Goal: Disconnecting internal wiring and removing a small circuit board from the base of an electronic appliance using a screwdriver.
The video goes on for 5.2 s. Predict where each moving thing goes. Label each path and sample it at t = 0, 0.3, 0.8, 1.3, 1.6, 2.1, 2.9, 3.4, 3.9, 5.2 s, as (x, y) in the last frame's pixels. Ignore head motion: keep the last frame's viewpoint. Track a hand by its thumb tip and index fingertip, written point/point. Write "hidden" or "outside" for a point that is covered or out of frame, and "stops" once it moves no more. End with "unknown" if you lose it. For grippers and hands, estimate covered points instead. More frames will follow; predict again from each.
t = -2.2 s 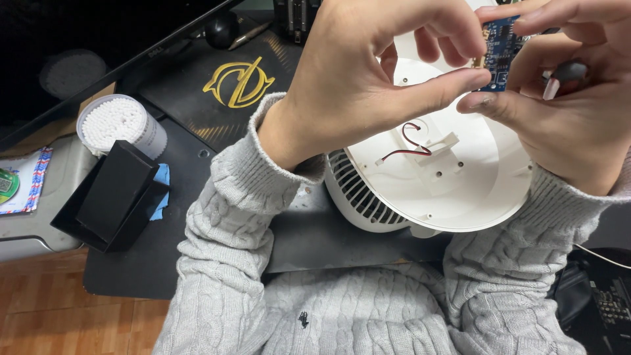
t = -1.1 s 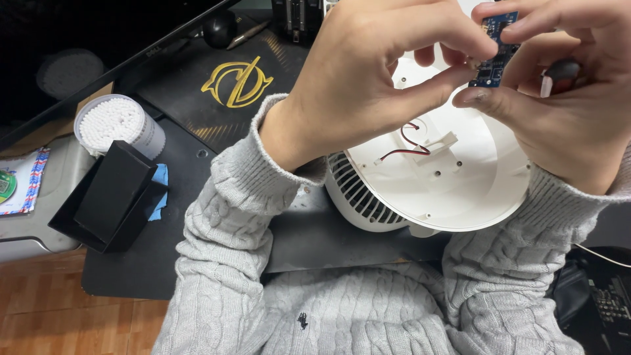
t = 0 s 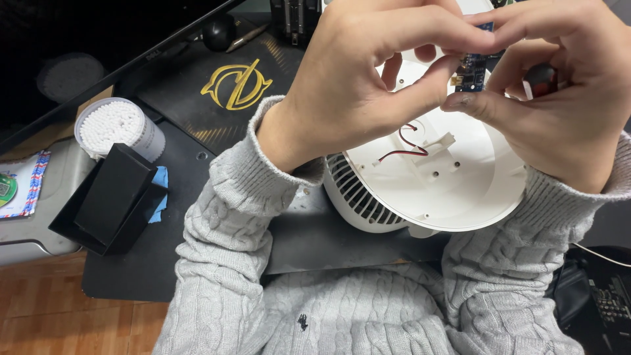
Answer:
small blue circuit board: (474, 61) (480, 60) (485, 51) (484, 51) (483, 51) (483, 51) (478, 52) (477, 58) (477, 57) (478, 87)
red and black screwdriver: (541, 80) (546, 77) (551, 74) (551, 76) (551, 76) (552, 75) (545, 76) (544, 76) (544, 76) (535, 97)
left hand: (461, 53)/(490, 43) (465, 51)/(502, 32) (482, 75)/(486, 66) (480, 79)/(490, 69) (478, 81)/(490, 70) (479, 80)/(489, 71) (476, 83)/(482, 72) (470, 81)/(462, 84) (474, 84)/(467, 81) (470, 70)/(477, 71)
right hand: (436, 97)/(500, 44) (439, 88)/(508, 34) (441, 82)/(516, 70) (439, 86)/(510, 72) (442, 85)/(512, 65) (442, 85)/(512, 65) (439, 90)/(501, 74) (439, 88)/(496, 80) (434, 88)/(495, 81) (469, 118)/(537, 59)

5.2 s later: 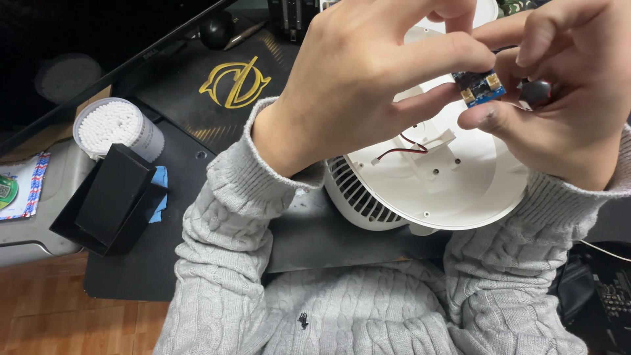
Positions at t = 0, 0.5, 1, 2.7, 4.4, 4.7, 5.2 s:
small blue circuit board: (477, 83) (370, 40) (327, 23) hidden hidden hidden hidden
red and black screwdriver: (536, 92) (509, 92) (514, 68) hidden hidden (578, 57) (514, 55)
white desk fan with open base: (434, 144) (434, 144) (429, 129) (502, 135) hidden (493, 133) (455, 149)
right hand: (469, 114)/(539, 53) (435, 112)/(486, 40) (470, 83)/(481, 39) (551, 83)/(542, 38) unknown

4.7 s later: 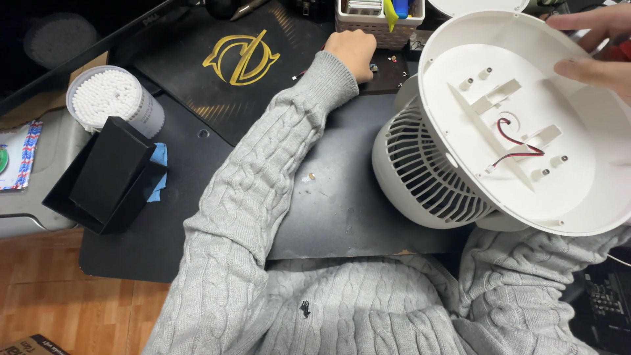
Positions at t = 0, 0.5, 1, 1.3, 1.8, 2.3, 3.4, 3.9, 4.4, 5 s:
small blue circuit board: hidden hidden hidden hidden hidden hidden hidden hidden outside (466, 90)
red and black screwdriver: (621, 49) (557, 42) (474, 66) (522, 6) (412, 51) (393, 58) (409, 42) (469, 55) outside (546, 102)
white desk fan with open base: (513, 128) (477, 143) (423, 178) stops
left hand: (368, 69)/(362, 57) (377, 52)/(371, 62) (372, 55)/(366, 62) (368, 51)/(364, 60) (368, 53)/(365, 56) (368, 55)/(364, 58) (369, 62)/(373, 62) unknown
right hand: (560, 65)/(554, 18) (493, 59)/(483, 27) (422, 83)/(415, 71) (463, 0)/(472, 1) (408, 51)/(406, 38) (394, 58)/(390, 52) (405, 42)/(393, 31) outside/(528, 9) (558, 68)/(597, 8) (460, 85)/(468, 96)

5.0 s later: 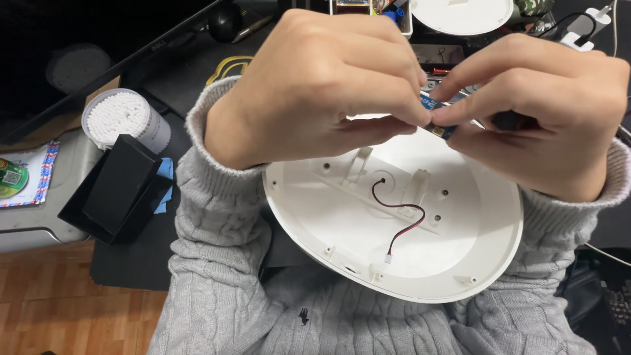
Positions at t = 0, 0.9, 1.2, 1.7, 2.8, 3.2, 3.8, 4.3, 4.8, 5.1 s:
small blue circuit board: (435, 111) (434, 117) (439, 101) (436, 94) (435, 87) (438, 73) (439, 73) (444, 68) (466, 65) (467, 76)
red and black screwdriver: (509, 119) (516, 115) (552, 83) (565, 83) (550, 94) (555, 84) (568, 75) (557, 75) (599, 82) (603, 88)
left hand: (430, 102)/(415, 123) (426, 107)/(435, 102) (426, 99)/(429, 91) (418, 90)/(427, 84) (416, 85)/(426, 82) (413, 76)/(425, 74) (412, 77)/(425, 74) (421, 78)/(427, 75) (433, 65)/(445, 49) (425, 90)/(422, 80)
right hand: (434, 105)/(440, 115) (441, 100)/(445, 108) (478, 47)/(486, 28) (489, 49)/(494, 54) (496, 54)/(462, 63) (496, 22)/(474, 31) (487, 40)/(488, 40) (458, 41)/(482, 30) (505, 35)/(529, 17) (507, 44)/(531, 25)

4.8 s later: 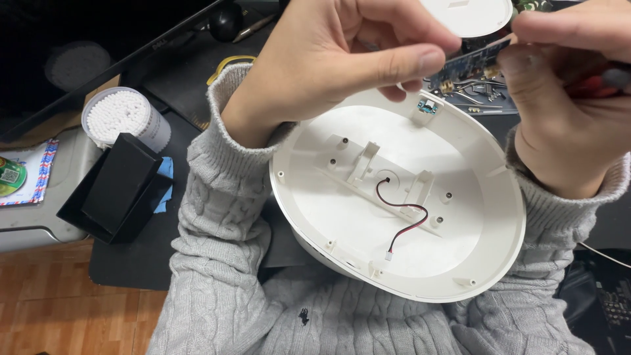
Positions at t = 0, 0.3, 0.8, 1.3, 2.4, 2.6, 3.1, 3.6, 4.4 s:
small blue circuit board: (469, 65) (471, 76) (455, 93) (435, 109) (438, 47) (440, 47) (450, 45) (449, 48) (447, 43)
red and black screwdriver: (601, 83) (605, 90) (584, 98) (550, 105) (536, 90) (533, 90) (543, 87) (530, 91) (516, 86)
left hand: (440, 64)/(451, 49) (431, 89)/(427, 79) (424, 100)/(403, 83) (422, 121)/(405, 95) (439, 67)/(421, 48) (437, 63)/(417, 44) (437, 62)/(426, 43) (434, 66)/(433, 38) (442, 69)/(420, 53)
right hand: (508, 36)/(533, 19) (511, 45)/(534, 26) (485, 64)/(501, 52) (453, 75)/(460, 70) (438, 55)/(455, 53) (436, 55)/(451, 57) (438, 54)/(460, 57) (429, 70)/(446, 66) (427, 70)/(437, 66)

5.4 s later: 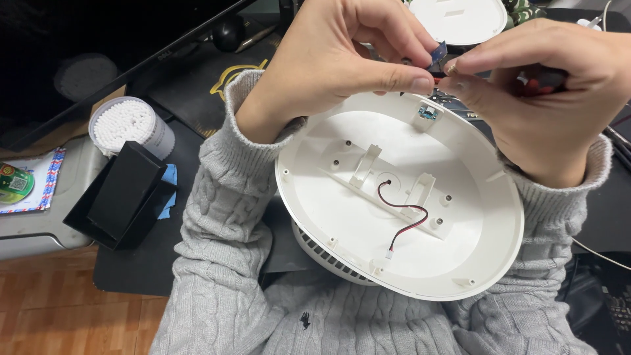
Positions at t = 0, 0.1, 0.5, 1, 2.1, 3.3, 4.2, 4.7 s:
small blue circuit board: (438, 59) (438, 63) (444, 75) (444, 74) (444, 81) (439, 77) (434, 78) (434, 94)
red and black screwdriver: (539, 81) (531, 86) (533, 82) (531, 79) (531, 80) (525, 76) (530, 81) (524, 111)
left hand: (434, 89)/(424, 66) (434, 93)/(425, 70) (440, 102)/(431, 77) (441, 99)/(432, 80) (439, 108)/(431, 82) (435, 72)/(430, 60) (432, 68)/(429, 59) (434, 82)/(428, 69)
right hand: (432, 63)/(467, 63) (429, 68)/(460, 71) (423, 87)/(459, 77) (424, 87)/(465, 75) (424, 88)/(467, 76) (434, 86)/(470, 45) (425, 92)/(463, 54) (461, 64)/(456, 75)

